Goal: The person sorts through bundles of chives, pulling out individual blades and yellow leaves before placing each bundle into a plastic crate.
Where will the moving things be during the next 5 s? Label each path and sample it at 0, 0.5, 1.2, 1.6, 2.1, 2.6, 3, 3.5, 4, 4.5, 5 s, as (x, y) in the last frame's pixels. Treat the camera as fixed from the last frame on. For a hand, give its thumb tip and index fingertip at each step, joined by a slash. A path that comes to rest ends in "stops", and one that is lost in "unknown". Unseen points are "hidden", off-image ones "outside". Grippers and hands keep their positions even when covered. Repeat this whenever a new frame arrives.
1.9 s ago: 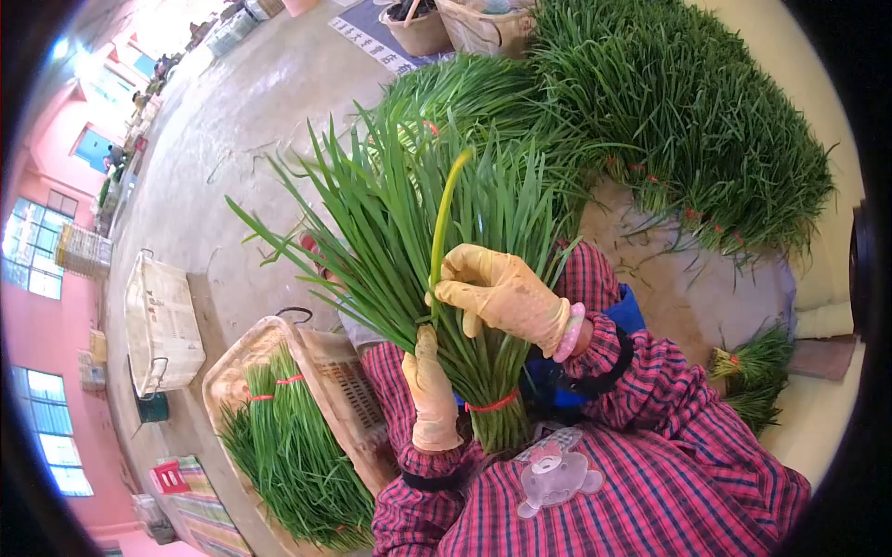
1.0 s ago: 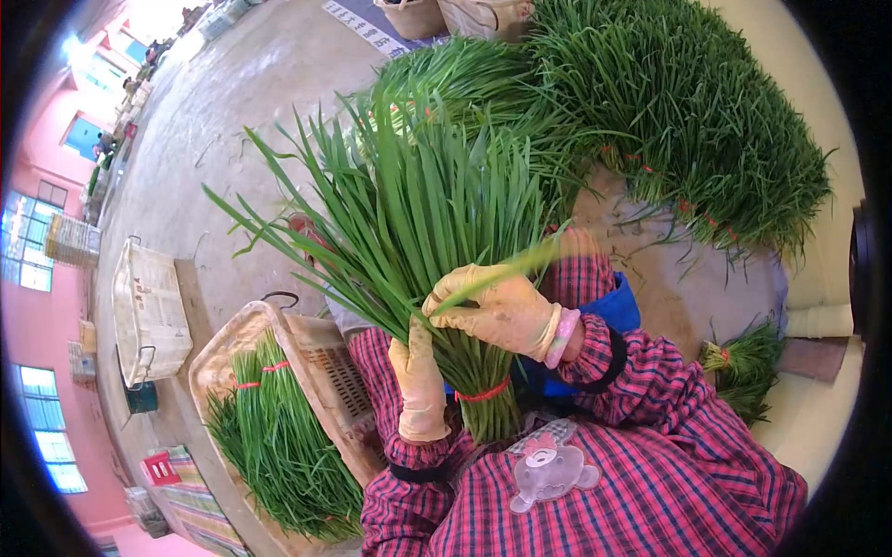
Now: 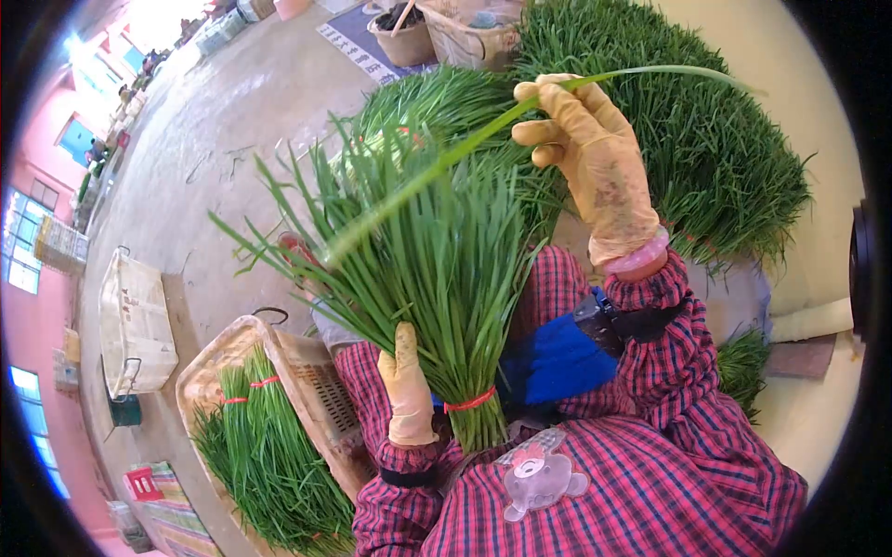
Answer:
chive bundle with red band: (418, 278) (368, 309) (281, 337) (329, 307) (373, 281) (342, 279) (361, 266) (375, 266) (444, 230) (414, 241) (427, 253)
yellow-tipped chive blade: (523, 109) (558, 124) (525, 147) hidden hidden hidden hidden hidden hidden hidden hidden
left hand: (407, 328)/(407, 311) (331, 358)/(346, 328) (274, 389)/(292, 351) (301, 360)/(320, 320) (351, 343)/(361, 315) (339, 331)/(319, 304) (377, 330)/(348, 306) (391, 304)/(364, 280) (405, 345)/(396, 326) (431, 311)/(419, 292) (412, 327)/(403, 305)
right hand: (547, 90)/(531, 87) (598, 109)/(584, 100) (444, 201)/(444, 158) (370, 336)/(374, 283) (419, 310)/(425, 258) (427, 323)/(446, 260) (450, 280)/(465, 213) (435, 351)/(451, 261) (480, 284)/(457, 278) (450, 296)/(454, 243) (464, 282)/(462, 252)

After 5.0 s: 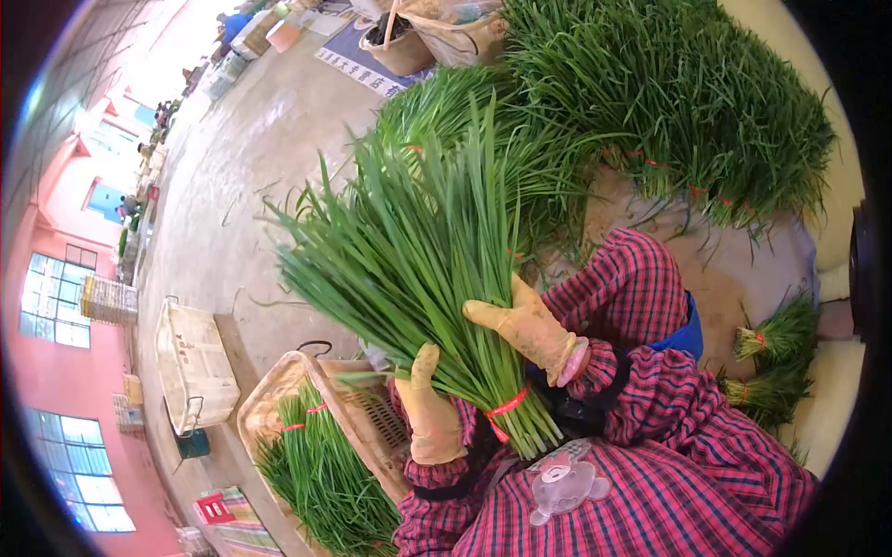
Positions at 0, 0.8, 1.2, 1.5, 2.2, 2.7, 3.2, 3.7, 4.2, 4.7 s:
chive bundle with red band: (432, 278) (427, 276) (422, 286) (425, 278) (439, 292) (450, 288) (426, 301) (430, 304) (414, 304) (417, 309)
left hand: (425, 352)/(419, 330) (445, 333)/(436, 314) (426, 348)/(415, 332) (440, 348)/(430, 331) (446, 349)/(439, 328) (458, 347)/(454, 329) (422, 351)/(416, 335) (430, 350)/(422, 338) (445, 353)/(426, 335) (433, 363)/(420, 343)
right hand: (469, 304)/(468, 271) (463, 329)/(489, 246) (473, 298)/(505, 226) (432, 336)/(414, 308) (454, 275)/(445, 256) (446, 252)/(452, 242) (481, 349)/(480, 328) (481, 310)/(486, 300) (446, 331)/(457, 248) (466, 304)/(477, 232)

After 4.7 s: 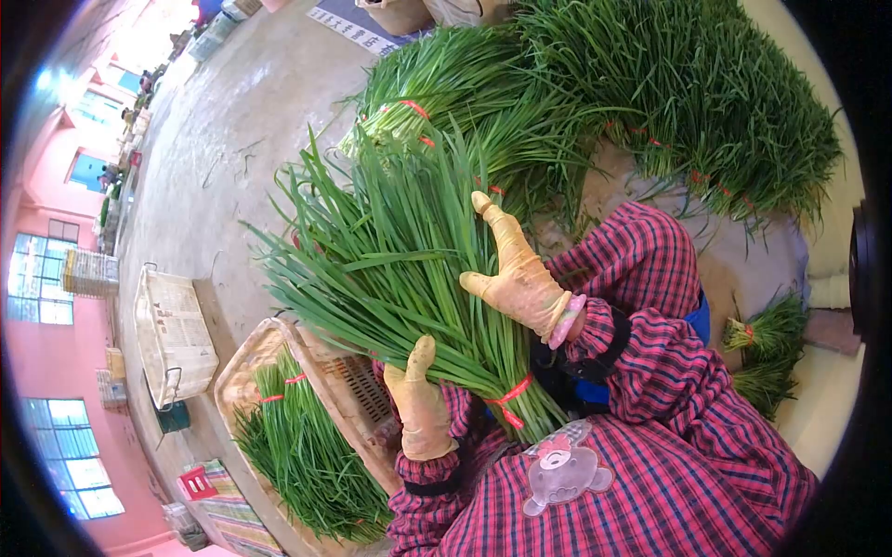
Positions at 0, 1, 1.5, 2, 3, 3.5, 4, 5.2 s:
chive bundle with red band: (411, 278) (402, 257) (402, 242) (423, 249) (417, 230) (427, 221) (386, 211) (400, 213)
left hand: (428, 340)/(413, 318) (389, 316)/(388, 296) (414, 316)/(397, 295) (390, 329)/(383, 310) (433, 306)/(433, 282) (410, 309)/(417, 285) (402, 318)/(381, 298) (440, 311)/(413, 282)
right hand: (466, 275)/(481, 196) (455, 315)/(447, 227) (454, 275)/(455, 216) (469, 251)/(471, 215) (450, 264)/(454, 199) (463, 262)/(457, 235) (472, 283)/(452, 230) (361, 104)/(368, 110)

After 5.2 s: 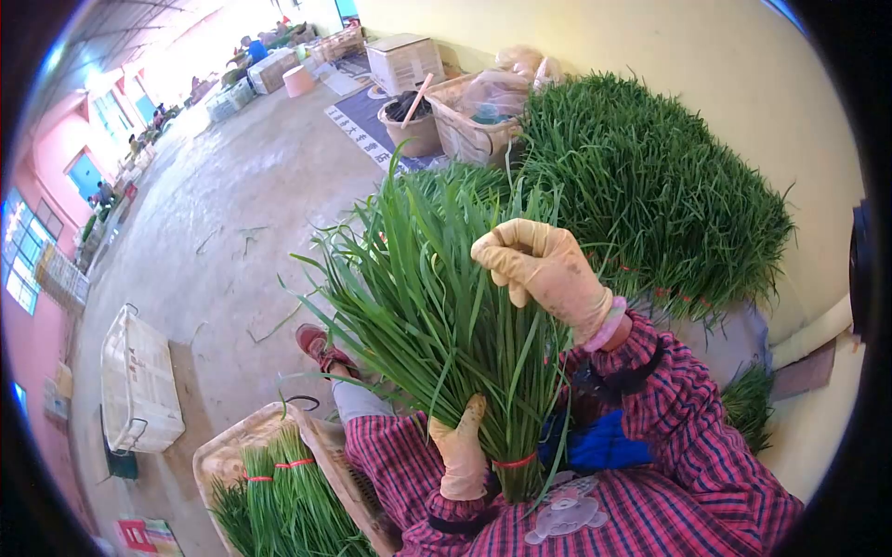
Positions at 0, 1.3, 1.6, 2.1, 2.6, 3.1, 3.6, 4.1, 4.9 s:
chive bundle with red band: (453, 327) (453, 328) (437, 304) (451, 306) (457, 309) (472, 309) (474, 321) (379, 319) (471, 315)
left hand: (480, 401)/(457, 380) (465, 397)/(445, 378) (456, 390)/(433, 370) (459, 341)/(435, 310) (472, 336)/(451, 307) (480, 334)/(462, 320) (473, 341)/(456, 327) (330, 320)/(302, 299) (508, 357)/(484, 328)
right hand: (486, 253)/(479, 255) (591, 254)/(567, 259) (547, 332)/(528, 285) (482, 413)/(467, 364) (494, 419)/(474, 386) (586, 288)/(608, 226) (608, 285)/(612, 240) (625, 274)/(623, 246) (419, 310)/(389, 233)

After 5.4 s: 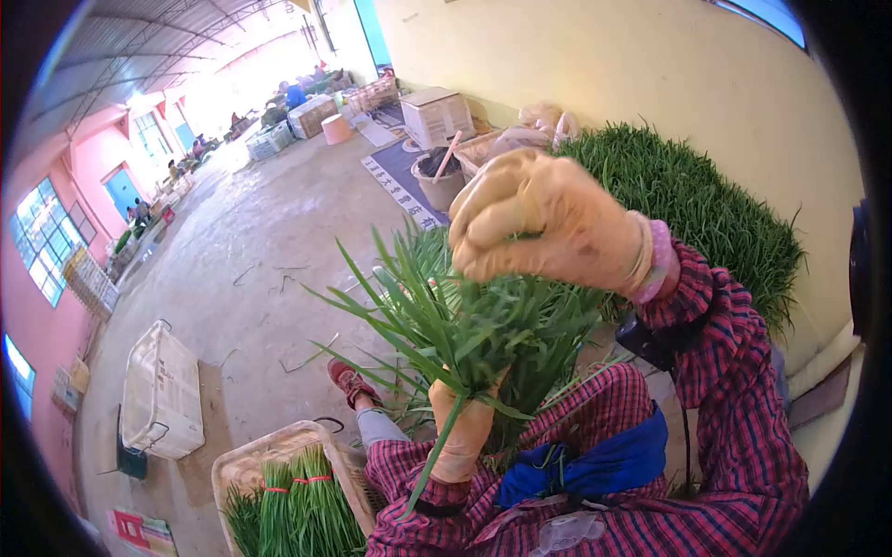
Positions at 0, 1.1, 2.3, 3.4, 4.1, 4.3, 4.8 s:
chive bundle with red band: (495, 341) (644, 344) (742, 449) stops
chive bundle with red band: (513, 316) (513, 316) (513, 316) (517, 328) (485, 424) (470, 455) (439, 463)
left hand: (505, 366)/(489, 345) (452, 210)/(454, 198) (493, 357)/(488, 355) (521, 346)/(516, 343) (478, 509)/(462, 481) (466, 532)/(449, 505) (430, 521)/(423, 504)
right hand: (479, 266)/(477, 254) (627, 422)/(589, 395) (665, 417)/(672, 414) (627, 432)/(622, 431) (472, 480)/(471, 463) (455, 501)/(456, 489) (492, 468)/(501, 479)

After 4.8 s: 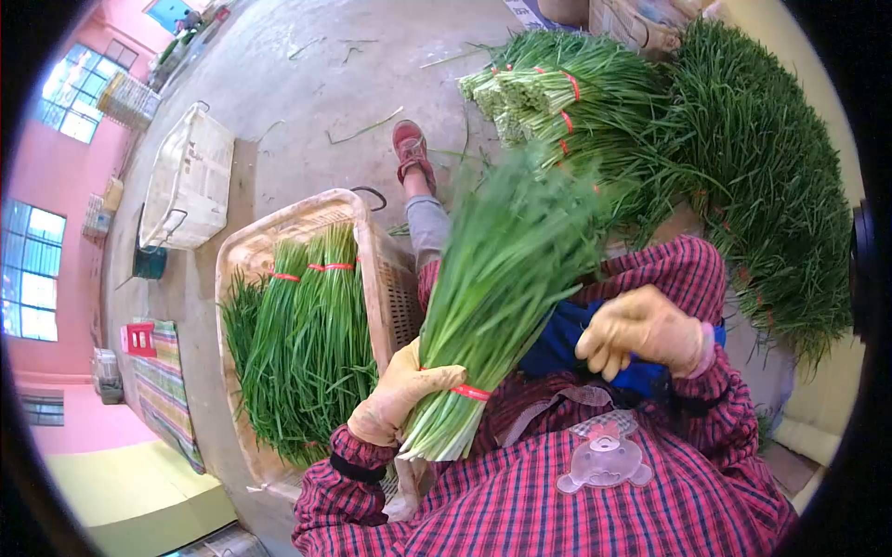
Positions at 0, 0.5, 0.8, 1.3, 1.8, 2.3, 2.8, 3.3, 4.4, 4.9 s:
chive bundle with red band: (495, 285) (548, 202) (572, 202) (595, 195) (578, 192) (585, 204) (592, 199) (576, 210) (541, 216) (541, 215)
thin yellowing chive blade: hidden hidden hidden hidden hidden hidden (581, 175) (596, 196) (599, 213) (621, 214)
left hand: (468, 375)/(463, 341) (534, 308)/(507, 249) (526, 290)/(489, 232) (538, 266)/(516, 226) (546, 274)/(493, 217) (554, 275)/(499, 219) (563, 275)/(509, 212) (541, 268)/(522, 232) (517, 267)/(503, 237) (515, 269)/(501, 241)
right hand: (588, 328)/(585, 347) (550, 287)/(568, 225) (605, 257)/(586, 216) (610, 261)/(604, 231) (640, 241)/(641, 223) (584, 286)/(581, 269) (568, 280)/(583, 247) (575, 276)/(574, 267) (561, 304)/(571, 291) (561, 308)/(575, 295)

